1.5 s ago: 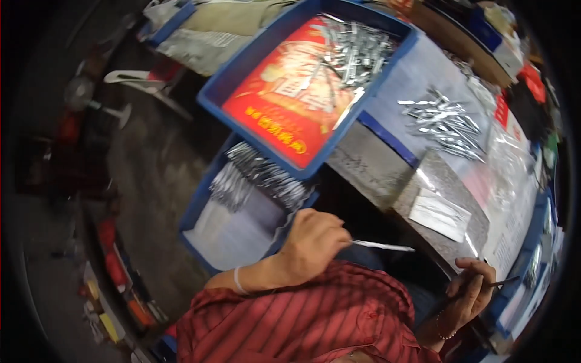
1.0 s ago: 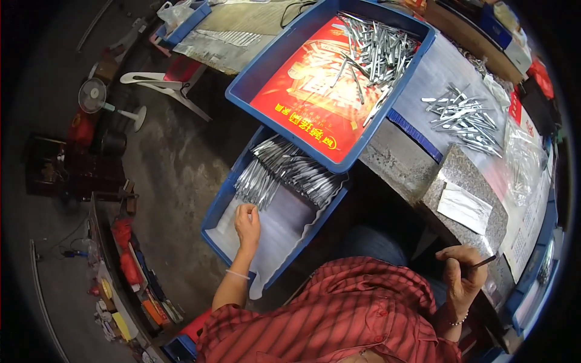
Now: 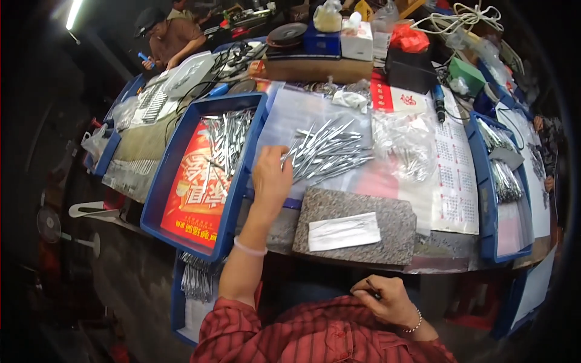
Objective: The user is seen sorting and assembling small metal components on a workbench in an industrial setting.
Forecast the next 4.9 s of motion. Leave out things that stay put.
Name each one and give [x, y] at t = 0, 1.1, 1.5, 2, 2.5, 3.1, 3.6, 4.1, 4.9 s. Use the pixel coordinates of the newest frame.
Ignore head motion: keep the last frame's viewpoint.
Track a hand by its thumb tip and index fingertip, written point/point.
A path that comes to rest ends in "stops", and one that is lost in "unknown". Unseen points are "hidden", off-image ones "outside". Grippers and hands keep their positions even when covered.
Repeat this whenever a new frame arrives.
dark hand tool with thin shaft: [374, 292] [422, 225] [391, 148] [419, 162] [389, 249] [389, 288] [401, 296] [371, 306] hidden
slim silver metal tweezers: hidden [350, 291] [328, 290] [335, 280] [353, 272] [317, 284] [398, 299] [445, 262] [453, 264]
left hand: [286, 161]/[285, 156] [343, 298]/[343, 288] [325, 288]/[328, 280] [335, 276]/[341, 265] [351, 265]/[356, 258] [305, 270]/[308, 269] [401, 284]/[396, 284] [456, 250]/[447, 249] [453, 252]/[453, 252]
right hand: [356, 297]/[357, 290] [399, 230]/[399, 230] [398, 157]/[400, 149] [415, 187]/[411, 179] [369, 277]/[362, 269] [383, 303]/[379, 302] [400, 306]/[396, 303] [368, 310]/[367, 311] [368, 295]/[366, 294]

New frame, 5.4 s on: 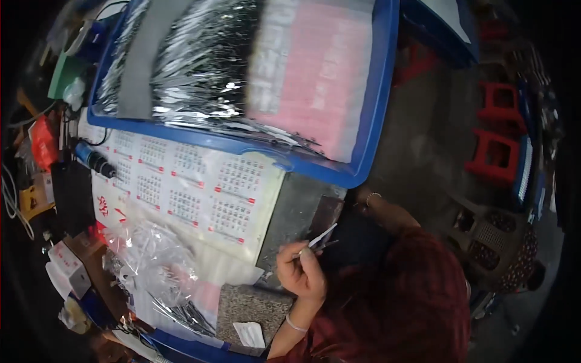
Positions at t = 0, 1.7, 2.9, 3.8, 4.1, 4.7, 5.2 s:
dark hand tool with thin shaft: hidden hidden hidden [284, 187] [284, 196] [284, 232] [283, 302]
slim silver metal tweezers: [316, 242] hidden hidden [277, 272] [295, 247] [331, 302] [279, 342]
left hand: [300, 250]/[297, 245] [242, 229]/[207, 222] [233, 220]/[208, 211] [281, 269]/[255, 264] [282, 252]/[281, 246] [313, 307]/[314, 301] [268, 351]/[269, 342]
right hand: [350, 199]/[349, 196] [268, 198]/[266, 200] [260, 209]/[260, 210] [279, 194]/[278, 191] [320, 207]/[314, 203] [323, 259]/[321, 252] [291, 302]/[286, 297]

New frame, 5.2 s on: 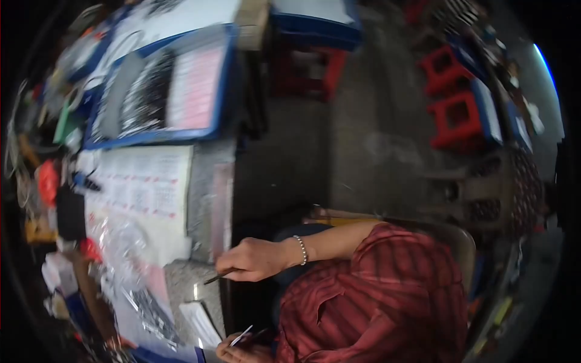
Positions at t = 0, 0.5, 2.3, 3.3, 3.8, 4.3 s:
dark hand tool with thin shaft: [223, 274] hidden hidden hidden [271, 321] [295, 326]
slim silver metal tweezers: [240, 338] hidden hidden hidden [270, 341] [280, 345]
left hand: [227, 346]/[230, 338] [212, 303]/[212, 297] [144, 222]/[150, 213] [190, 316]/[187, 307] [264, 348]/[263, 341] [269, 358]/[261, 350]
right hand: [231, 274]/[225, 269] [264, 225]/[262, 221] [262, 225]/[263, 221] [204, 260]/[210, 255] [282, 334]/[273, 332] [291, 337]/[280, 342]

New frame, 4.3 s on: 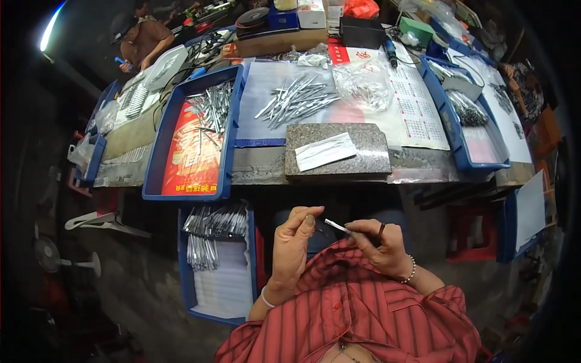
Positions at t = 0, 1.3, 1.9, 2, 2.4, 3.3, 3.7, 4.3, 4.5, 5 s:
dark hand tool with thin shaft: [379, 236] [324, 229] [361, 220] [390, 165] [376, 140] [348, 146] [333, 149] [359, 148] [383, 138] [355, 171]
slim silver metal tweezers: [338, 227] [315, 201] [336, 203] [341, 183] [325, 160] [318, 163] [311, 164] [317, 161] [318, 161] [313, 200]
left hand: [311, 218]/[318, 209] [301, 189]/[308, 190] [322, 209]/[324, 201] [320, 188]/[320, 180] [314, 168]/[315, 159] [308, 173]/[309, 162] [302, 173]/[303, 162] [303, 168]/[303, 160] [300, 170]/[298, 163] [294, 212]/[292, 206]
right hand: [355, 236]/[348, 226] [329, 226]/[330, 212] [352, 211]/[349, 199] [376, 173]/[366, 161] [366, 137]/[353, 143] [326, 156]/[327, 149] [311, 156]/[314, 151] [343, 146]/[341, 150] [383, 129]/[366, 144] [337, 186]/[333, 185]

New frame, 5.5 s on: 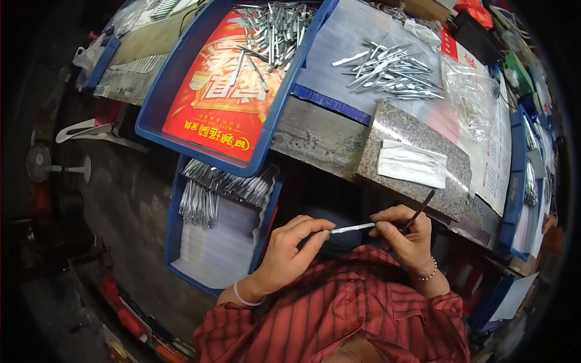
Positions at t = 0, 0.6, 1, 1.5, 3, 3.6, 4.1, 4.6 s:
dark hand tool with thin shaft: [411, 221] [382, 226] [361, 236] [383, 226] [459, 103] [490, 116] [446, 189] [445, 230]
slim silver metal tweezers: [350, 229] [229, 227] hidden hidden hidden hidden hidden hidden
slim silver metal tweezers: hidden hidden hidden hidden [400, 233] [393, 210] [381, 184] [398, 220]
left hand: [323, 234]/[328, 226] [224, 234]/[223, 231] [189, 214]/[187, 212] [323, 172]/[331, 161] [392, 227]/[397, 221] [394, 209]/[399, 203] [381, 189]/[386, 180] [388, 200]/[398, 199]
right hand: [379, 224]/[374, 219] [358, 229]/[354, 227] [344, 243]/[344, 237] [363, 241]/[360, 244] [462, 112]/[465, 108] [487, 129]/[489, 130] [438, 206]/[441, 198] [408, 229]/[412, 222]

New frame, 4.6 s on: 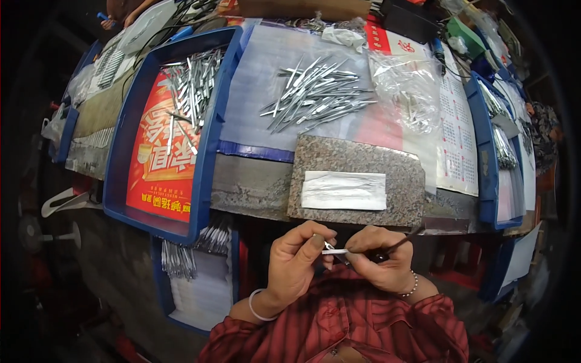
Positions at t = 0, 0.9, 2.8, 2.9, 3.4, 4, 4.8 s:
dark hand tool with thin shaft: [390, 250] [360, 287] [385, 217] [353, 224] [377, 204] [425, 210] [363, 248]
slim silver metal tweezers: [334, 252] [328, 251] [320, 202] [313, 198] [319, 200] [328, 203] [304, 261]
left hand: [317, 238]/[331, 232] [314, 236]/[324, 231] [300, 211]/[304, 199] [302, 212]/[306, 200] [299, 210]/[302, 196] [296, 210]/[299, 203] [276, 267]/[282, 261]
right hand: [348, 257]/[350, 250] [339, 269]/[334, 255] [351, 215]/[348, 206] [321, 222]/[327, 206] [347, 207]/[345, 191] [417, 198]/[396, 195] [333, 254]/[328, 247]

